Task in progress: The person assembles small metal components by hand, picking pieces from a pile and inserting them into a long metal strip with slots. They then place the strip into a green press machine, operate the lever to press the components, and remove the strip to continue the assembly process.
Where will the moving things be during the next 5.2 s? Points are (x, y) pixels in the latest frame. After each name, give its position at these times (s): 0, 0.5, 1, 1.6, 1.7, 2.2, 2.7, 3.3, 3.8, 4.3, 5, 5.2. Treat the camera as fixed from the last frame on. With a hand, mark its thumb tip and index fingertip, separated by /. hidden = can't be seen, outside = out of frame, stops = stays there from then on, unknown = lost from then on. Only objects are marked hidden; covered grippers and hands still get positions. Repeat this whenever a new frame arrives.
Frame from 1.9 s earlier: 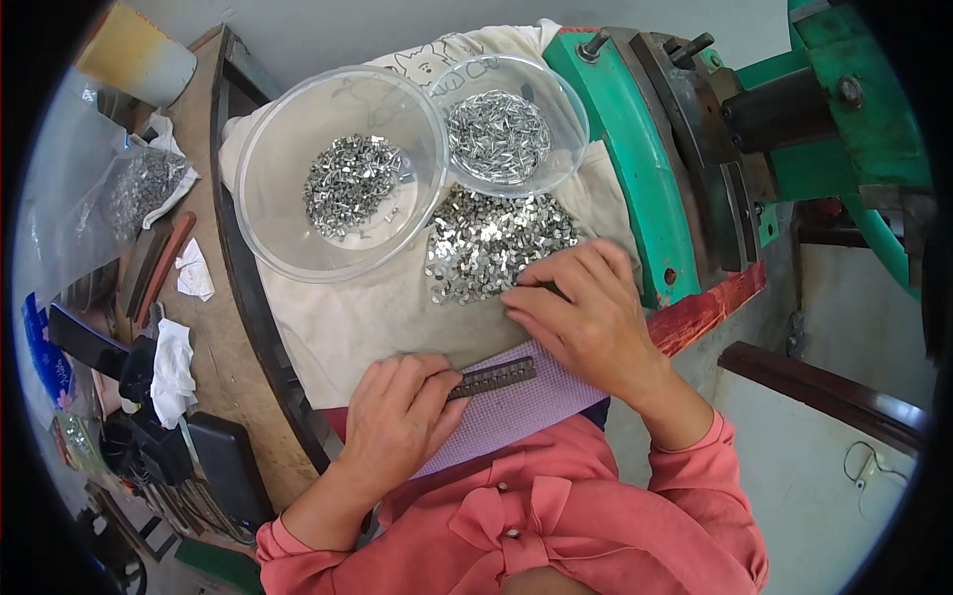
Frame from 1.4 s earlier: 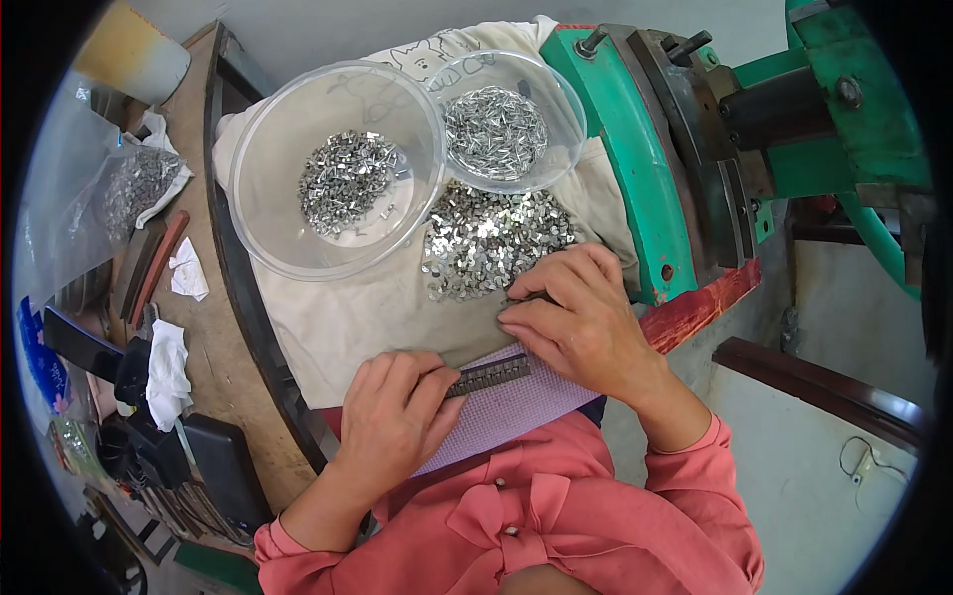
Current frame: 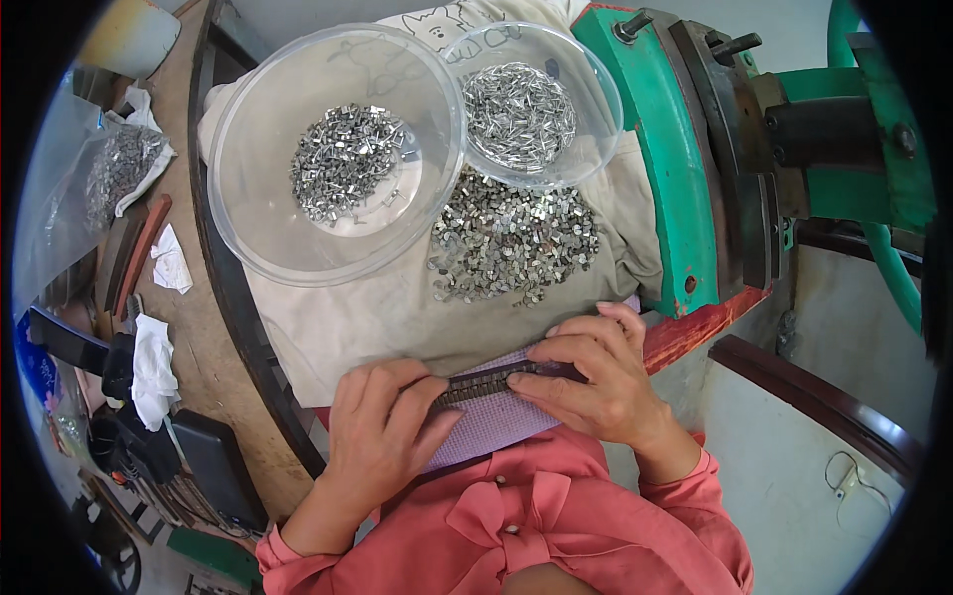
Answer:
slotted dark metal strip: (485, 384) (474, 387) (486, 392) (488, 368) (486, 367) stops
flat dark metal bar: (521, 367) (480, 377) (486, 383) (487, 359) (485, 358) (488, 354) (623, 334) stops
bunch of small silver pins: hidden hidden hidden hidden hidden hidden hidden hidden hidden (484, 93) (514, 84) (518, 88)
left hand: (449, 416)/(437, 384) (421, 416)/(415, 391) (427, 412)/(422, 388) (429, 395)/(420, 369) (428, 396)/(419, 370) (427, 395)/(417, 371) (427, 392)/(416, 357) (420, 393)/(407, 351) (380, 397)/(362, 359) (417, 269)/(405, 212) (506, 94)/(501, 80) (499, 90)/(494, 85)
right hand: (528, 394)/(519, 382) (541, 388)/(534, 368) (551, 379)/(547, 369) (545, 369)/(552, 342) (545, 368)/(553, 341) (545, 367)/(551, 340) (547, 183)/(549, 157) (478, 121)/(471, 117) (469, 126)/(462, 117) (496, 104)/(494, 99) (531, 73)/(519, 85) (533, 78)/(506, 84)

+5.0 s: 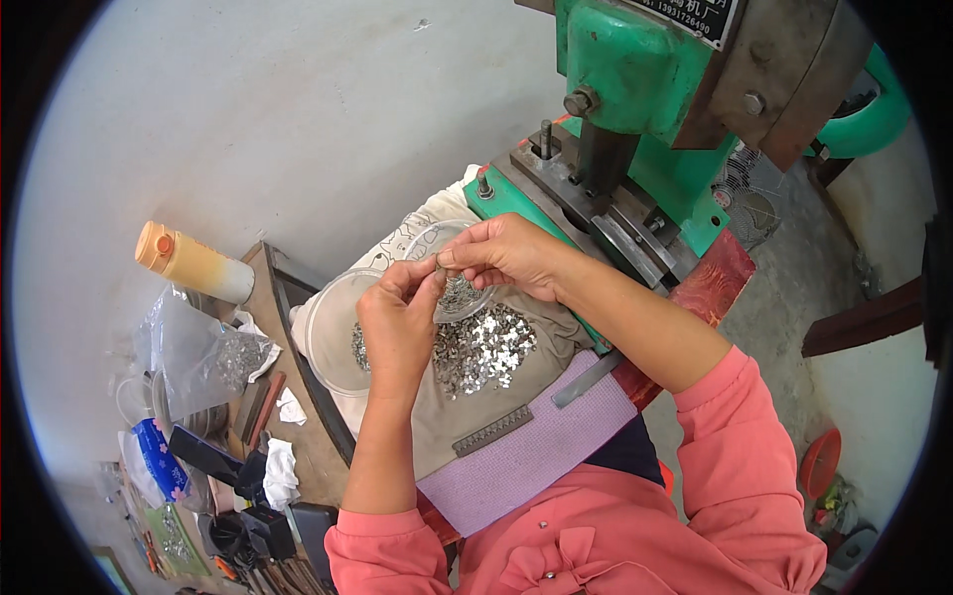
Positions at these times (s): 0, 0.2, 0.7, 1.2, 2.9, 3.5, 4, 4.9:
slotted dark metal strip: (493, 430) (493, 430) (493, 430) (493, 430) (490, 441) (485, 444) (475, 450) (477, 451)
left hand: (439, 272)/(436, 264) (437, 271)/(436, 268) (427, 258)/(425, 262) (430, 258)/(433, 251) (473, 474)/(457, 453) stops
right hand: (442, 256)/(444, 264) (449, 256)/(443, 264) (438, 250)/(427, 250) (432, 246)/(431, 255) (507, 413)/(502, 406) (491, 436)/(485, 429) (474, 450)/(472, 441) (484, 450)/(479, 440)

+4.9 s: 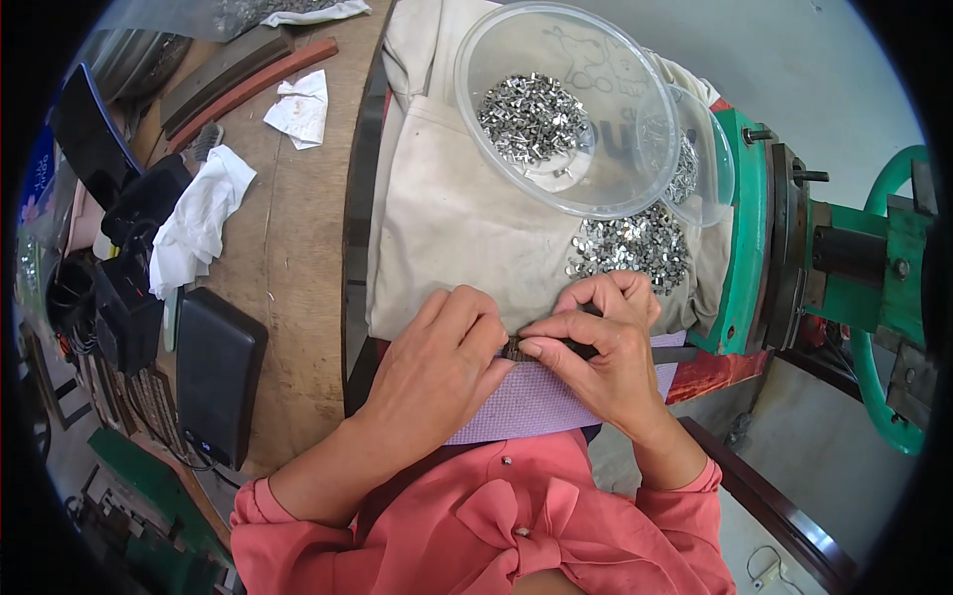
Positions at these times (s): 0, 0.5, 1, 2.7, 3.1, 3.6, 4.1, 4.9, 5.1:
slotted dark metal strip: (521, 350) (521, 350) (535, 350) (545, 350) (546, 351) (552, 350) stops
right hand: (526, 351)/(532, 337) (528, 351)/(536, 336) (543, 352)/(554, 335) (569, 356)/(577, 341) (573, 355)/(580, 338) (583, 355)/(592, 340) (576, 355)/(585, 340) (585, 351)/(591, 338) (596, 352)/(602, 338)

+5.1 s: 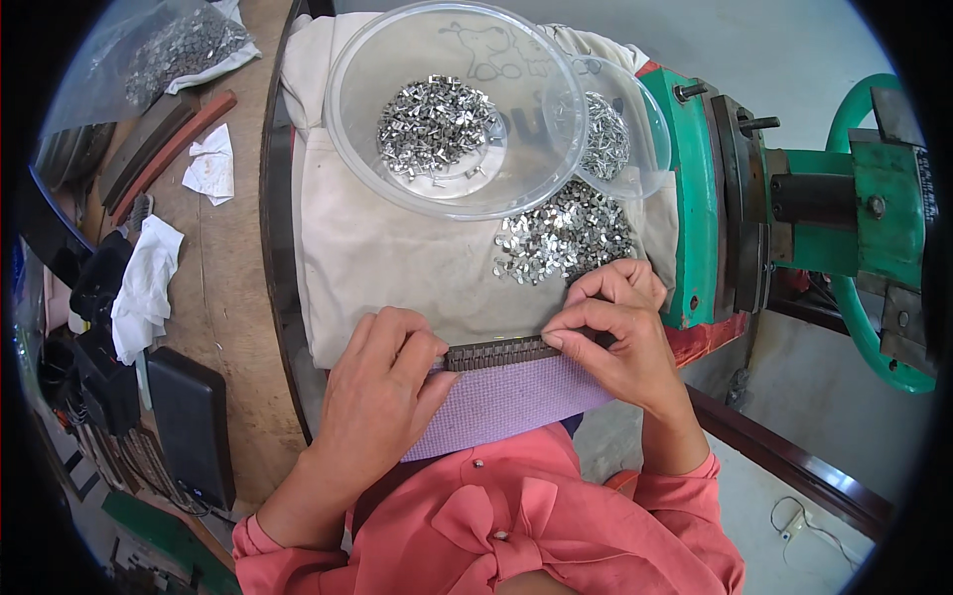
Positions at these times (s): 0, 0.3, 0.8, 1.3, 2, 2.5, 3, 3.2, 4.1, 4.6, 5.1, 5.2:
slotted dark metal strip: (502, 353) (500, 352) (500, 353) (485, 351) (482, 355) (492, 353) (489, 353) (493, 354) (475, 358) (471, 356) (497, 349) (497, 349)
left hand: (440, 383)/(433, 351) (442, 380)/(432, 354) (440, 383)/(432, 353) (445, 381)/(435, 352) (441, 383)/(432, 352) (431, 387)/(435, 353) (422, 399)/(454, 362) (424, 394)/(444, 352) (433, 385)/(427, 369) (435, 382)/(429, 367) (428, 385)/(423, 363) (428, 382)/(422, 357)
right hand: (551, 346)/(554, 332) (554, 347)/(554, 331) (561, 349)/(555, 331) (485, 359)/(489, 334) (504, 350)/(509, 335) (561, 345)/(565, 334) (553, 347)/(558, 332) (553, 347)/(558, 331) (480, 353)/(486, 339) (473, 356)/(478, 344) (595, 378)/(608, 359) (615, 378)/(632, 355)

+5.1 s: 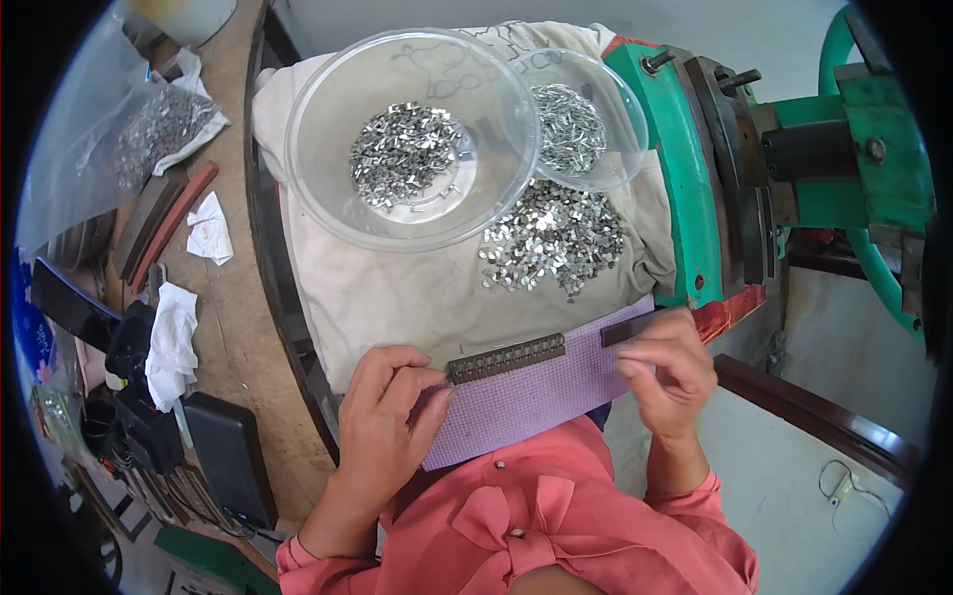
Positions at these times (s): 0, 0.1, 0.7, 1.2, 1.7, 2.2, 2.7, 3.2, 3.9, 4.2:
slotted dark metal strip: (506, 358) (506, 358) (506, 358) (506, 358) (498, 353) (509, 374) (508, 370) (720, 312) (748, 315) (739, 236)
flat dark metal bar: (631, 327) (631, 327) (640, 327) (562, 361) (516, 362) (524, 358) (534, 363) (766, 319) (774, 318) (761, 234)
left hand: (443, 395)/(435, 375) (443, 393)/(434, 370) (455, 380)/(444, 352) (440, 374)/(426, 372) (457, 375)/(443, 376) (462, 389)/(453, 373) (458, 394)/(469, 367) (689, 306)/(728, 284) (749, 269)/(750, 260) (725, 283)/(752, 252)
right hand: (606, 372)/(616, 353) (631, 368)/(644, 344) (634, 347)/(647, 319) (577, 370)/(584, 340) (548, 375)/(548, 344) (562, 370)/(570, 335) (561, 373)/(572, 352) (731, 330)/(755, 323) (731, 323)/(752, 320) (730, 289)/(749, 274)

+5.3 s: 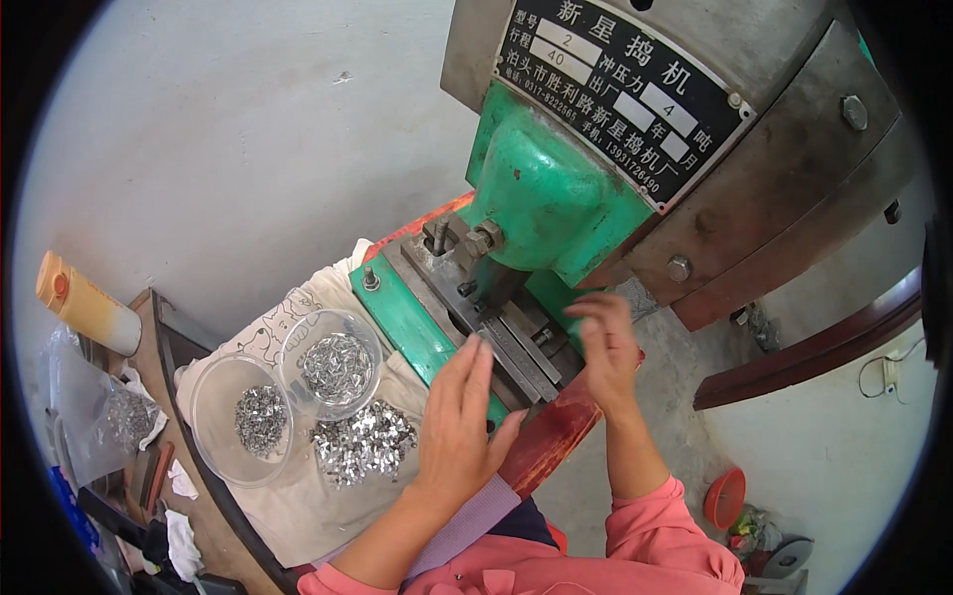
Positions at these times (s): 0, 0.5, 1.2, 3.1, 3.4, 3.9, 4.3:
slotted dark metal strip: (515, 357) (518, 359) (509, 325) (497, 319) (501, 317) (507, 331) (528, 368)
flat dark metal bar: (520, 351) (522, 353) (513, 320) (501, 314) (505, 312) (511, 327) (532, 363)
steel sliding die block: (512, 357) (515, 361) (503, 327) (492, 322) (496, 320) (502, 335) (524, 371)
left hand: (514, 415)/(490, 343) (526, 408)/(473, 327) (509, 359)/(462, 287) (504, 346)/(456, 275) (507, 348)/(456, 277) (513, 357)/(462, 284) (530, 412)/(490, 337)
right hand: (588, 321)/(581, 304) (829, 222)/(833, 209) (850, 62)/(842, 44) (855, 71)/(845, 45) (844, 185)/(857, 175) (864, 155)/(862, 142) (859, 158)/(858, 151)

